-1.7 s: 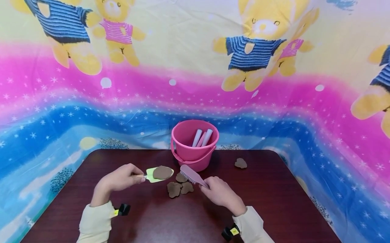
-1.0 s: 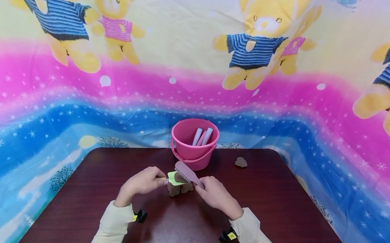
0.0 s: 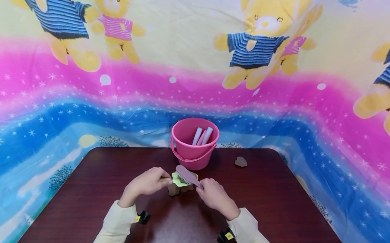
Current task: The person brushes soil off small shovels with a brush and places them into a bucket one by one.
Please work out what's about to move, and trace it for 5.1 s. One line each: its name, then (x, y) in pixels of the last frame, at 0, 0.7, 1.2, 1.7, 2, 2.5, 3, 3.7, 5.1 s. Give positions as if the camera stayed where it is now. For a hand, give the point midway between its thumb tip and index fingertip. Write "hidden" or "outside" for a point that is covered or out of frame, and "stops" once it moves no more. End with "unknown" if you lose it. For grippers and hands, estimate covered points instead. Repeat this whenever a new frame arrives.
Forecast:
small green shovel with wooden handle: (177, 179) (172, 178) (166, 179) (171, 178) (175, 181) (174, 182) (169, 178) (160, 176) (176, 179)
pink cleaning brush: (190, 176) (195, 173) (199, 173) (193, 172) (187, 177) (187, 181) (192, 177) (195, 176) (188, 179)
flat brown soil piece: (192, 176) (185, 176) (182, 178) (185, 178) (195, 179) (193, 178) (182, 177) (179, 174) (154, 190)
left hand: (169, 186) (161, 184) (156, 185) (161, 185) (167, 187) (166, 187) (158, 184) (149, 183) (169, 186)
right hand: (199, 192) (205, 188) (208, 187) (203, 188) (198, 193) (198, 196) (202, 193) (206, 191) (198, 196)

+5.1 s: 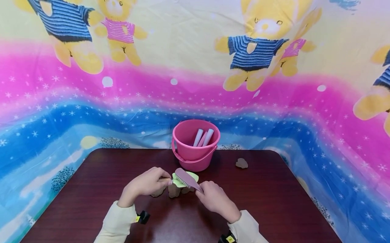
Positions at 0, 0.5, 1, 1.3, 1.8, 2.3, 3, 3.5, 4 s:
small green shovel with wooden handle: (177, 180) (176, 180) (170, 177) (166, 175) (162, 170) (163, 169) (166, 166) (168, 171) (177, 175)
pink cleaning brush: (189, 180) (192, 179) (196, 176) (197, 175) (196, 176) (197, 175) (200, 172) (200, 171) (194, 172)
left hand: (170, 187) (167, 186) (160, 184) (154, 181) (153, 177) (156, 175) (158, 179) (162, 176) (172, 180)
right hand: (199, 197) (201, 195) (205, 192) (206, 191) (206, 192) (207, 191) (210, 189) (211, 188) (205, 190)

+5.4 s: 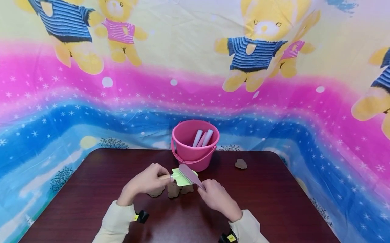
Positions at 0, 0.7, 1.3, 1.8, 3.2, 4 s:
small green shovel with wooden handle: (179, 177) (172, 174) (171, 173) (174, 174) (175, 173) (172, 172)
left hand: (168, 183) (160, 181) (158, 180) (164, 182) (170, 181) (165, 179)

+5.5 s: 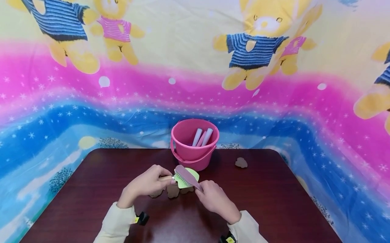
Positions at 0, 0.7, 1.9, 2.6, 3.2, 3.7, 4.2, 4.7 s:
small green shovel with wooden handle: (180, 180) (171, 174) (168, 152) (171, 132) (177, 137) (180, 139) hidden hidden
pink cleaning brush: (189, 178) (195, 173) (203, 177) (217, 180) (220, 184) (222, 187) (219, 191) (218, 193)
left hand: (170, 185) (160, 181) (163, 160) (170, 137) (175, 132) (182, 135) stops
right hand: (199, 195) (205, 190) (211, 190) (226, 190) (230, 194) (231, 198) (229, 201) (229, 203)

